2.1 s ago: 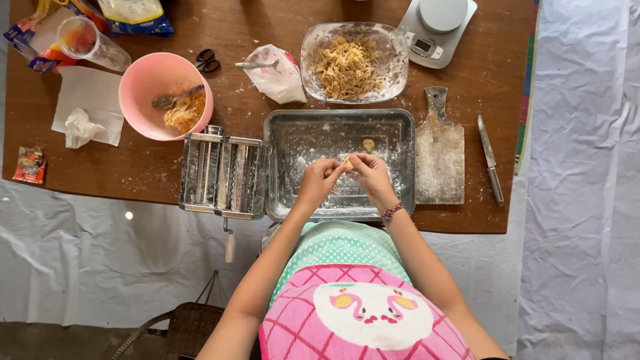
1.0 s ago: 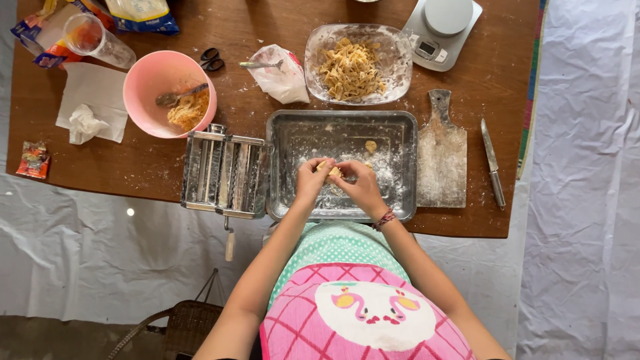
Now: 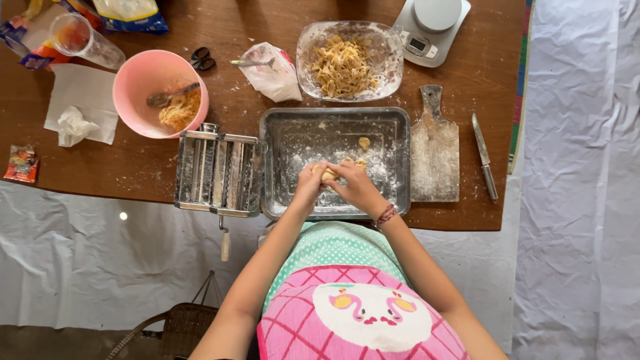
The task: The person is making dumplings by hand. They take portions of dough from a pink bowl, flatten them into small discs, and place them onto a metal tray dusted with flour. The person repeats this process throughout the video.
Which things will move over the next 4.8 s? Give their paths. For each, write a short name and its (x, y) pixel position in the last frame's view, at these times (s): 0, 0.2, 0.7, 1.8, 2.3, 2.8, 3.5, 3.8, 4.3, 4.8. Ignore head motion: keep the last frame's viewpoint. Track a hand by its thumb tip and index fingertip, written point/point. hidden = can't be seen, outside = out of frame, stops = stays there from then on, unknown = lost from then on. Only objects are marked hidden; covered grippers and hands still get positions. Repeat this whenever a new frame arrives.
lump of yellow dough: (326, 174) (318, 170) (311, 168) (305, 170) (302, 173) (318, 175) stops
small dough piece: hidden hidden hidden hidden hidden hidden (334, 160) (334, 159) (328, 169) (376, 152)
left hand: (328, 160)/(328, 166) (327, 158)/(325, 168) (326, 165)/(320, 169) (319, 165)/(314, 174) (305, 154)/(308, 169) (332, 165)/(335, 170) (336, 166)/(334, 161) (328, 163)/(328, 159) (330, 164)/(327, 166) (323, 162)/(325, 163)
right hand: (328, 184)/(323, 168) (327, 183)/(320, 174) (330, 175)/(322, 170) (316, 185)/(323, 187) (319, 177)/(318, 170) (330, 165)/(335, 160) (332, 156)/(331, 155) (343, 149)/(336, 149) (325, 179)/(327, 162) (380, 150)/(381, 142)

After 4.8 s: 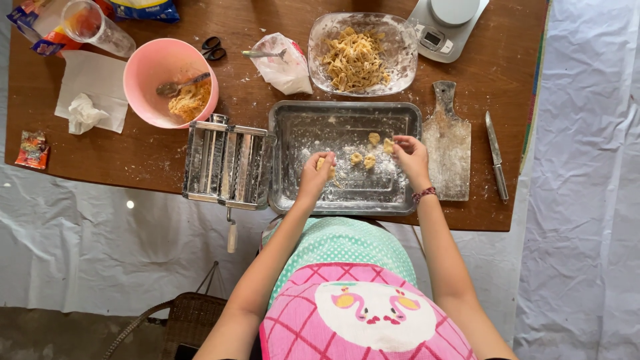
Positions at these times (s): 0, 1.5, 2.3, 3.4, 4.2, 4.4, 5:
small flat dough piece: hidden hidden hidden (352, 163) (349, 155) (354, 147) (360, 142)
left hand: (334, 155)/(335, 157) (338, 150)/(341, 157) (331, 153)/(330, 160) (352, 161)/(350, 163) (351, 166)/(347, 161) (338, 154)/(338, 154) (334, 154)/(335, 149)
right hand: (392, 145)/(393, 137) (332, 171)/(335, 162) (332, 179)/(334, 171) (358, 163)/(349, 154) (349, 151)/(351, 143) (357, 139)/(359, 137) (332, 171)/(333, 147)

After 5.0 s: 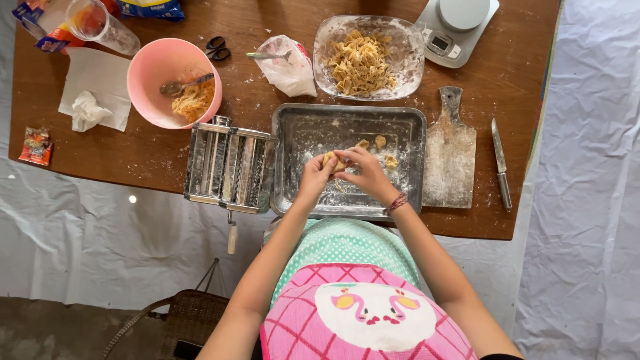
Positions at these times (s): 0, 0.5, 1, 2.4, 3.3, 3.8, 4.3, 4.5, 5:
lump of yellow dough: (330, 159) (332, 165) (335, 170) (351, 167) (328, 167) (327, 164) (333, 160) (337, 162) (343, 166)
left hand: (335, 158)/(336, 153) (342, 158)/(337, 173) (337, 159)/(337, 171) (335, 147)/(346, 162) (343, 167)/(334, 165) (327, 166)/(328, 158) (339, 163)/(336, 156) (339, 161)/(340, 156) (347, 164)/(342, 159)
right hand: (333, 176)/(334, 151) (336, 177)/(338, 170) (340, 182)/(341, 177) (357, 177)/(365, 167) (380, 159)/(384, 158) (350, 166)/(348, 162) (329, 177)/(334, 153) (336, 171)/(335, 159) (340, 174)/(344, 168)

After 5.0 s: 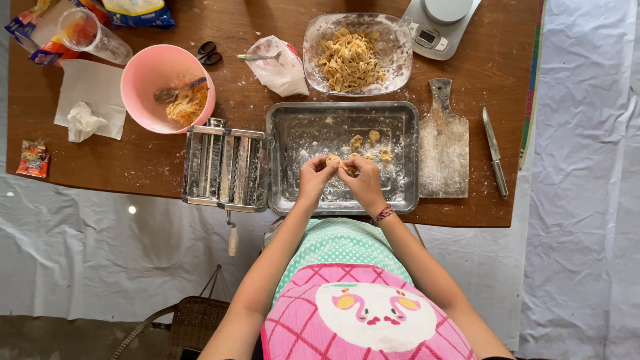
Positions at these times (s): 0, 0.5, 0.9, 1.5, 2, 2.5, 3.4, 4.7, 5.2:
lump of yellow dough: (338, 162) (335, 164) (311, 163) (315, 169) (333, 160) (349, 164) (327, 154) (353, 150) (336, 149)
left hand: (342, 160)/(337, 156) (336, 155)/(331, 152) (309, 153)/(307, 152) (312, 161)/(317, 165) (341, 165)/(330, 151) (349, 160)/(352, 156) (326, 157)/(329, 148) (354, 155)/(354, 147) (348, 154)/(341, 146)
right hand: (336, 170)/(340, 164) (337, 175)/(341, 165) (360, 164)/(364, 156) (387, 155)/(389, 156) (361, 170)/(364, 159) (344, 171)/(346, 157) (376, 174)/(379, 162) (350, 150)/(352, 142) (344, 148)/(341, 140)

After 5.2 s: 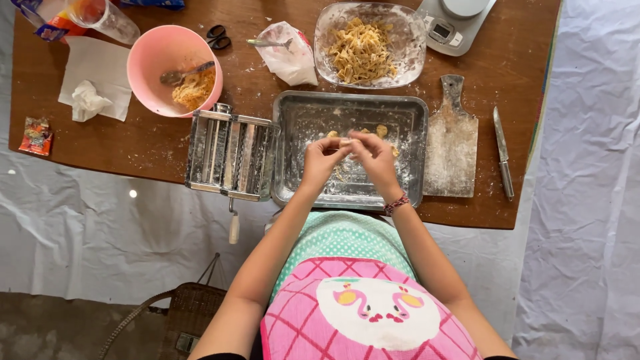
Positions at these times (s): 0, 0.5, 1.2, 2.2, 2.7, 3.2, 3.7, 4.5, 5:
lump of yellow dough: (345, 142) (341, 139) (305, 130) stops
small round dough disc: (381, 131) (381, 131) (377, 135) (369, 138) (374, 138) (372, 138) (376, 132) (393, 117) (393, 117)
left hand: (357, 148)/(350, 140) (346, 143)/(346, 139) (302, 136)/(298, 126) (373, 139)/(369, 135) (382, 148)/(376, 135) (381, 145)/(370, 130) (359, 145)/(355, 124) (341, 139)/(340, 133) (346, 142)/(343, 138)
right hand: (353, 142)/(350, 133) (338, 140)/(341, 131) (377, 143)/(379, 131) (362, 136)/(361, 139) (379, 136)/(378, 140) (378, 131)/(379, 134) (378, 134)/(379, 129) (360, 147)/(361, 144) (349, 148)/(357, 134)

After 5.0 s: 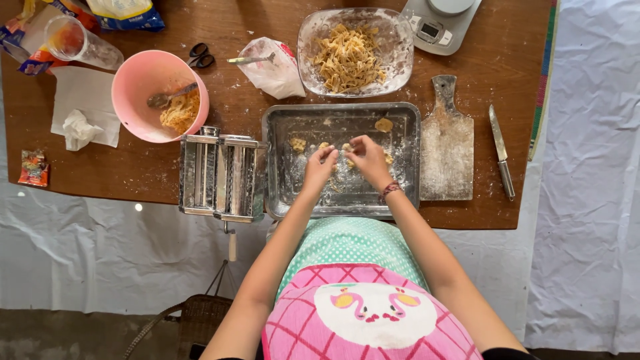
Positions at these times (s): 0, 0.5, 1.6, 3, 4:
small flat dough piece: (347, 147) (345, 150) (347, 148) (353, 129) (353, 129)
left hand: (337, 152)/(335, 147) (349, 147)/(349, 150) (358, 156)/(345, 131) (304, 152)/(309, 151) (362, 162)/(357, 155)
right hand: (342, 157)/(349, 143) (352, 149)/(347, 146) (350, 152)/(355, 131) (351, 154)/(349, 151) (357, 153)/(355, 161)

